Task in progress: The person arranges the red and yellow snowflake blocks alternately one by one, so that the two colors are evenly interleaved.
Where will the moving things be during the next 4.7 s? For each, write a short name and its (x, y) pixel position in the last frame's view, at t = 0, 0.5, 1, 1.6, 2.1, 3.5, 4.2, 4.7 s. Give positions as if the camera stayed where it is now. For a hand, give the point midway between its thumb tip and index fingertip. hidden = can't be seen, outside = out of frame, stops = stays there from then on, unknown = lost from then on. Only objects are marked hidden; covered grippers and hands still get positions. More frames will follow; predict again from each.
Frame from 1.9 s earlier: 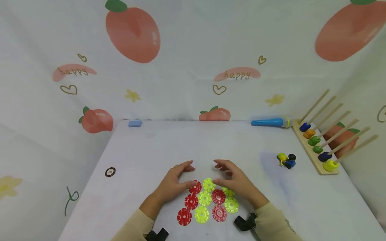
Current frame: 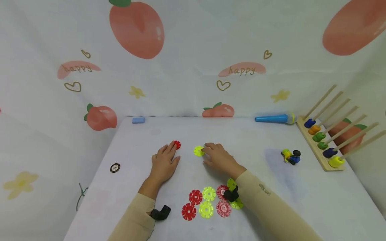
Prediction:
red snowflake block: (176, 145) (171, 143) (169, 144) stops
yellow snowflake block: (199, 151) (189, 148) (180, 145) stops
red snowflake block: (222, 192) (222, 192) (222, 192) (222, 192) (222, 192) (222, 192) (217, 170) (203, 155)
right hand: (201, 158) (189, 157) (178, 154) unknown

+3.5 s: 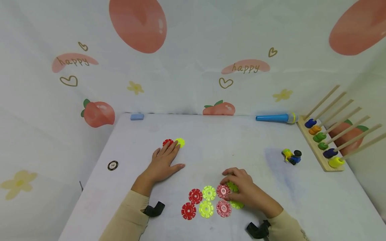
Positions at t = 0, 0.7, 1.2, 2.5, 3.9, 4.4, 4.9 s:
red snowflake block: (223, 191) (218, 169) (204, 154) (190, 142) stops
yellow snowflake block: (233, 187) (233, 187) (233, 187) (233, 187) (233, 187) (238, 174) (219, 149)
right hand: (221, 193) (215, 166) (204, 158) (186, 157) (234, 184) (234, 175) (218, 147)

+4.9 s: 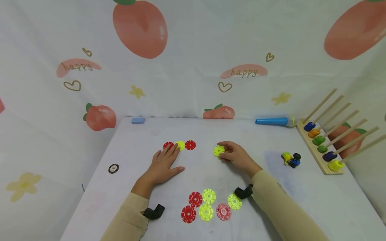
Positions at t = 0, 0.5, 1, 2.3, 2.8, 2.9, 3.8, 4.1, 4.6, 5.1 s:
yellow snowflake block: (219, 151) (210, 146) (201, 144) stops
red snowflake block: (224, 212) (224, 212) (224, 212) (224, 212) (224, 212) (223, 204) (214, 146) (212, 143) stops
right hand: (217, 150) (208, 156) (198, 156) (218, 196) (221, 211) (221, 204) (212, 160) (209, 157) (209, 158) (219, 159)

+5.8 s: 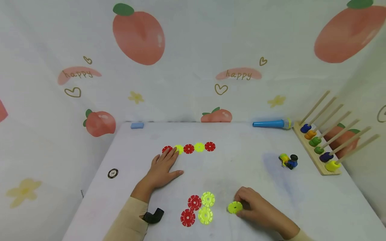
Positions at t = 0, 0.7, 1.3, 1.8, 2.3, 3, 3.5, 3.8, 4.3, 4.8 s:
yellow snowflake block: (235, 208) (230, 158) (224, 147) (221, 145) stops
red snowflake block: (194, 203) (194, 203) (194, 203) (194, 203) (194, 203) (194, 203) (195, 196) (209, 172) (236, 147) (232, 144)
right hand: (234, 210) (232, 155) (222, 154) (219, 153) (217, 154) (189, 190) (190, 197) (208, 169) (238, 149) (228, 155)

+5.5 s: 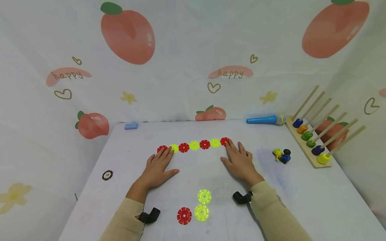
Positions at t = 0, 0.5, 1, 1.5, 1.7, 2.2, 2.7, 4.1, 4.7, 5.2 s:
yellow snowflake block: (204, 197) (204, 197) (204, 197) (204, 186) (217, 162) (242, 140) (238, 139) stops

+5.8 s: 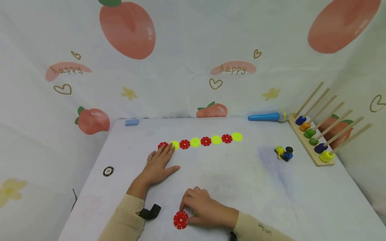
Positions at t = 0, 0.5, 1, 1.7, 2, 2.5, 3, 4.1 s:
red snowflake block: (181, 220) (207, 170) (254, 138) (248, 134) stops
right hand: (180, 220) (208, 169) (250, 144) (242, 144) (241, 146) (241, 146) (241, 145) (200, 211)

